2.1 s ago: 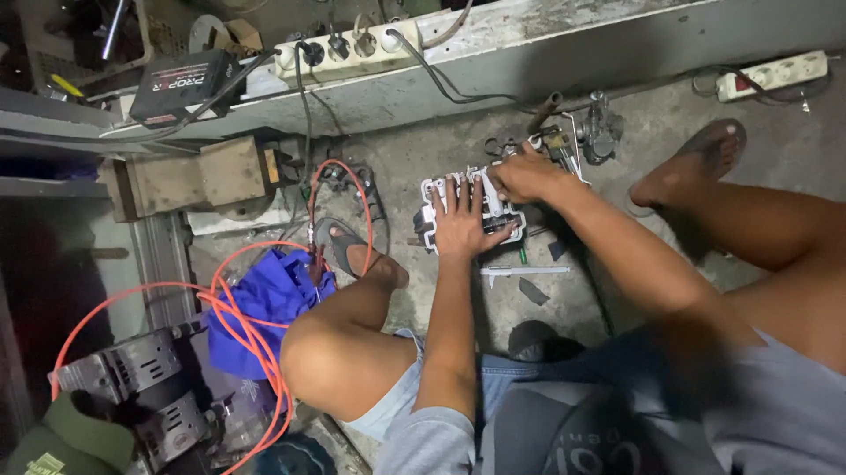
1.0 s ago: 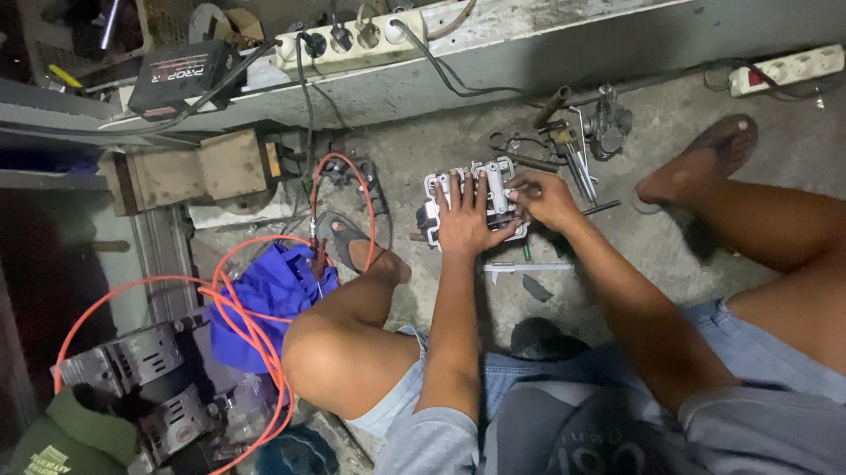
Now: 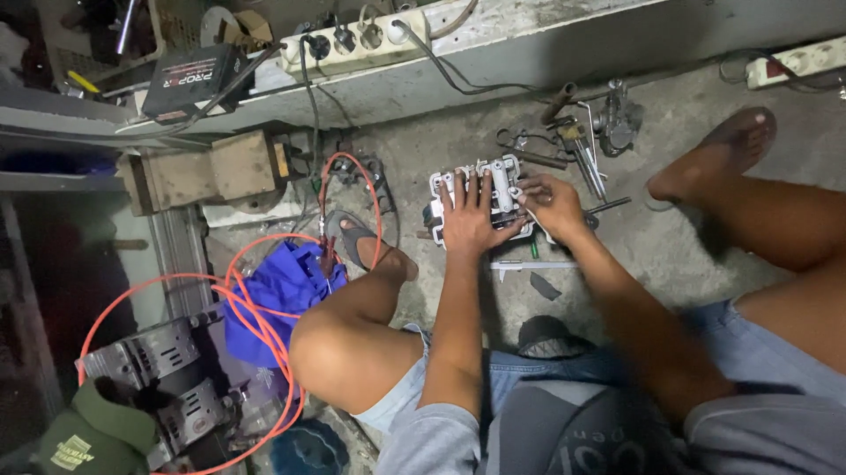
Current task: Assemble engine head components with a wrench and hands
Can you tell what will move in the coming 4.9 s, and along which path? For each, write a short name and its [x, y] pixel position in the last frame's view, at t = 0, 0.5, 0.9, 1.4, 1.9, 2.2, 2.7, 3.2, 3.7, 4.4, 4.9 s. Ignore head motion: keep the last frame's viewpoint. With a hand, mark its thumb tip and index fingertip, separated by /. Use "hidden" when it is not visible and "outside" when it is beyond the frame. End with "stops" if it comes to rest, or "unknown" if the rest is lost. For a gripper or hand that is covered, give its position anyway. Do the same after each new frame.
silver open-end wrench: [534, 215] [569, 159] [542, 208] [524, 189] [531, 181] [538, 214] [532, 213] [535, 172] [530, 193] [509, 177] [516, 188]
left hand: [525, 224]/[488, 171] [526, 223]/[490, 171] [526, 223]/[490, 170] [528, 222]/[492, 169] [525, 221]/[491, 167] [525, 221]/[490, 167] [525, 221]/[492, 168] [519, 216]/[444, 182] [498, 205]/[443, 178] [492, 216]/[436, 186] [496, 216]/[440, 185]
right hand: [520, 195]/[523, 180] [520, 183]/[513, 182] [522, 193]/[521, 172] [516, 186]/[517, 177] [525, 178]/[526, 169] [521, 185]/[526, 174] [513, 184]/[522, 178] [534, 174]/[538, 158] [516, 170]/[523, 159] [512, 179]/[509, 173] [511, 166]/[511, 165]

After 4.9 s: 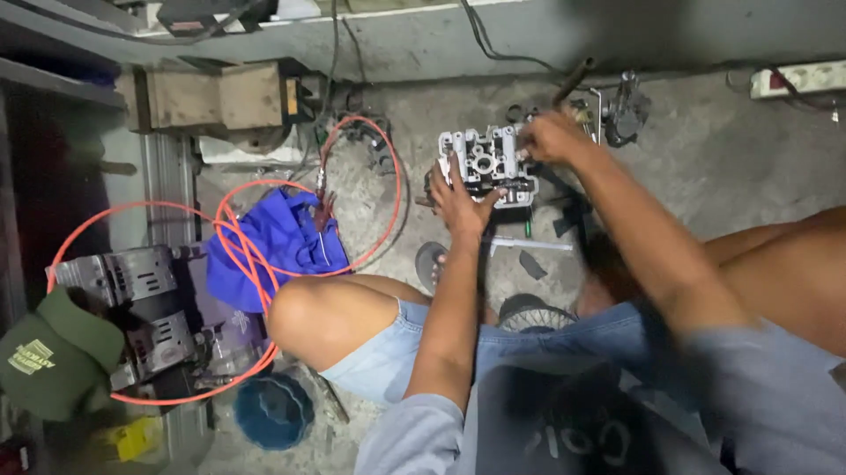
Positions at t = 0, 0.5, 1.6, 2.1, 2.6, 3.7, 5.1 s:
silver open-end wrench: [524, 170] [529, 181] [529, 157] [524, 158] stops

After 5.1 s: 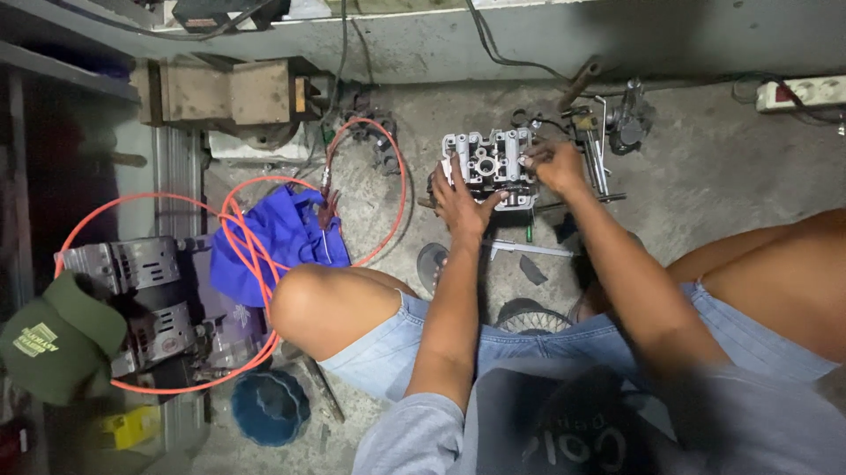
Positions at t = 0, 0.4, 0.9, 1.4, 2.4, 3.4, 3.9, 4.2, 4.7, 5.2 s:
silver open-end wrench: [529, 161] [533, 152] [533, 193] [531, 164] [527, 164] [526, 192] [528, 193] [529, 193] [527, 192] [531, 149]

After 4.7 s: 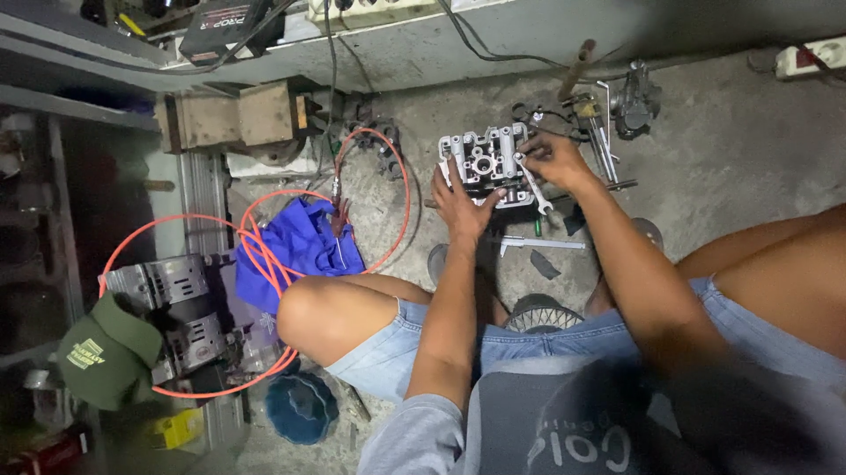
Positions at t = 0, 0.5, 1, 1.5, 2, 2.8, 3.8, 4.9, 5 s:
silver open-end wrench: [535, 186] [535, 142] hidden hidden hidden hidden hidden hidden hidden

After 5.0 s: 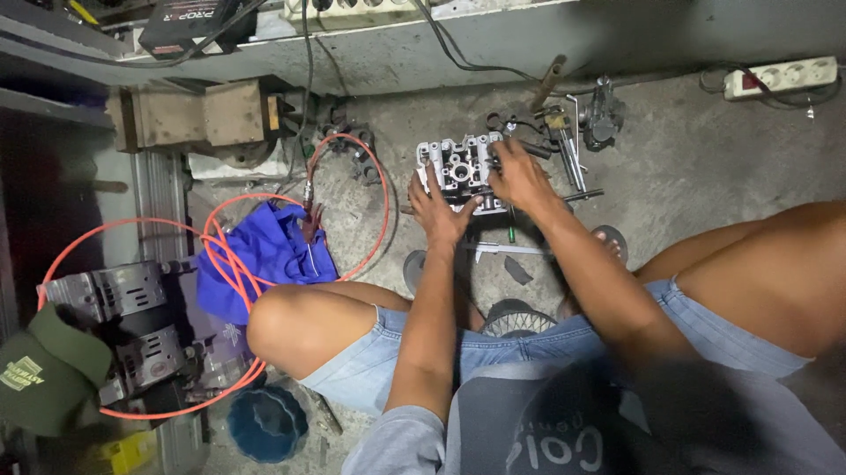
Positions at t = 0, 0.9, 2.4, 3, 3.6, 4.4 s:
left hand: [483, 202]/[430, 165] [483, 201]/[429, 165] [437, 185]/[413, 174] [436, 183]/[428, 176] [436, 177]/[430, 171] [444, 180]/[431, 176]
right hand: [489, 178]/[489, 157] [526, 184]/[538, 175] [504, 158]/[507, 154] [504, 159]/[507, 163] [559, 159]/[554, 158] [515, 173]/[516, 163]

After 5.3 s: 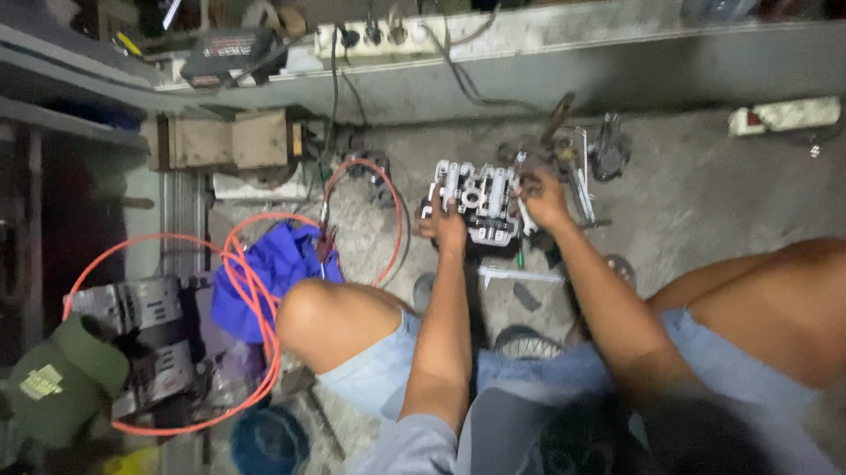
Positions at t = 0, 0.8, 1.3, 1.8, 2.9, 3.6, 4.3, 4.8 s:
silver open-end wrench: [524, 214] [520, 188] [524, 160] [520, 217] [524, 213] stops
right hand: [507, 190]/[529, 172] [518, 188]/[518, 176] [529, 159]/[519, 153] [512, 193]/[518, 180] [516, 187]/[518, 176] [515, 181]/[519, 176] [509, 188]/[519, 182] [513, 177]/[519, 173]

